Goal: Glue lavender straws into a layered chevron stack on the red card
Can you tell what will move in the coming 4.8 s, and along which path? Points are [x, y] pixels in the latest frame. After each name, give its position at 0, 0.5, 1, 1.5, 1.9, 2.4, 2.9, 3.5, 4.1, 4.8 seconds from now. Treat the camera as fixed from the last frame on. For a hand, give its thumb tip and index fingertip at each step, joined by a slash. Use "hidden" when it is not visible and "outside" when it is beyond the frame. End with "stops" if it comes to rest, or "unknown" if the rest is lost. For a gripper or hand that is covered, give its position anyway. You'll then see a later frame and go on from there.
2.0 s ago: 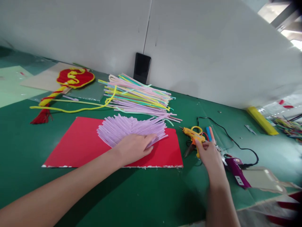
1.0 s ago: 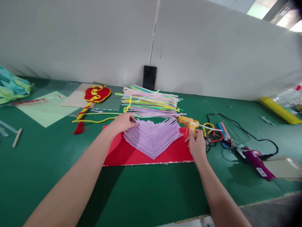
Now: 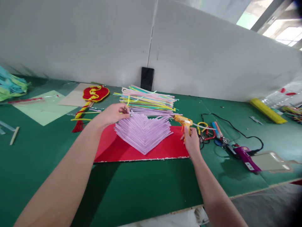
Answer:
yellow hot glue gun: [185, 122] [190, 121] [190, 121] [192, 121] [197, 121] [195, 121] [194, 120] [192, 121] [198, 128] [192, 132]
lavender chevron straw stack: [144, 132] [149, 130] [149, 136] [151, 133] [153, 134] [147, 135] [148, 139] [144, 136] stops
left hand: [131, 116]/[129, 114] [135, 111]/[132, 109] [134, 120]/[132, 117] [138, 113]/[134, 110] [138, 110]/[132, 107] [133, 121]/[130, 117] [134, 123]/[130, 121] [129, 119]/[128, 117] [168, 141]/[172, 137] [164, 139]/[170, 139]
right hand: [185, 127]/[185, 130] [190, 126]/[189, 130] [190, 126]/[189, 130] [192, 126]/[191, 130] [197, 126]/[195, 131] [195, 126]/[194, 130] [194, 126]/[193, 130] [191, 126]/[191, 129] [191, 134]/[200, 132] [190, 140]/[197, 136]

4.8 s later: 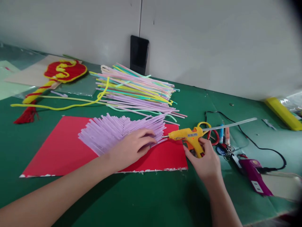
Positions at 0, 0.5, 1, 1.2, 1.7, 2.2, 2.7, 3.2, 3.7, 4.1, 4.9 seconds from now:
right hand: [185, 147]/[195, 141] [184, 149]/[192, 142] [184, 148]/[191, 142] [185, 148]/[191, 142] [186, 148]/[191, 143] [187, 148]/[191, 143] [187, 148]/[191, 143] [188, 148]/[192, 143] [190, 147]/[195, 143] [191, 147]/[196, 143] [187, 148]/[192, 143]

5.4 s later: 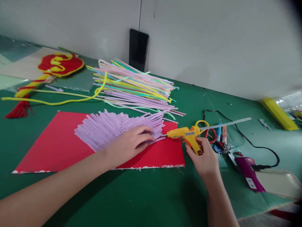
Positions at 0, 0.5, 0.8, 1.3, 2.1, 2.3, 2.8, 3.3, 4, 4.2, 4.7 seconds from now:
yellow hot glue gun: [187, 135] [188, 135] [199, 131] stops
left hand: [147, 142]/[155, 143] [147, 142]/[155, 143] [146, 141]/[155, 142] [149, 143]/[155, 141] [148, 143]/[156, 140] [148, 143]/[156, 141] [150, 143]/[157, 141] [150, 144]/[156, 141] [143, 138]/[156, 138] [145, 138]/[155, 138] [140, 131]/[150, 129]
right hand: [188, 145]/[193, 141] [189, 145]/[195, 141] [191, 140]/[202, 140] [190, 137]/[202, 137] [167, 137]/[166, 137] [166, 136]/[164, 138] [166, 135]/[162, 136] stops

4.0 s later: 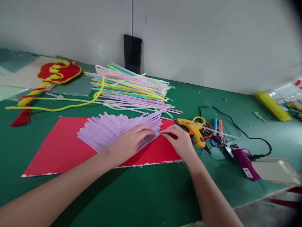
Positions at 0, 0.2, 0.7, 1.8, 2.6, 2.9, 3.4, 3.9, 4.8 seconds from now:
left hand: [142, 136]/[155, 136] [144, 137]/[154, 136] [139, 131]/[148, 127] [137, 125]/[143, 122] [148, 139]/[155, 138] stops

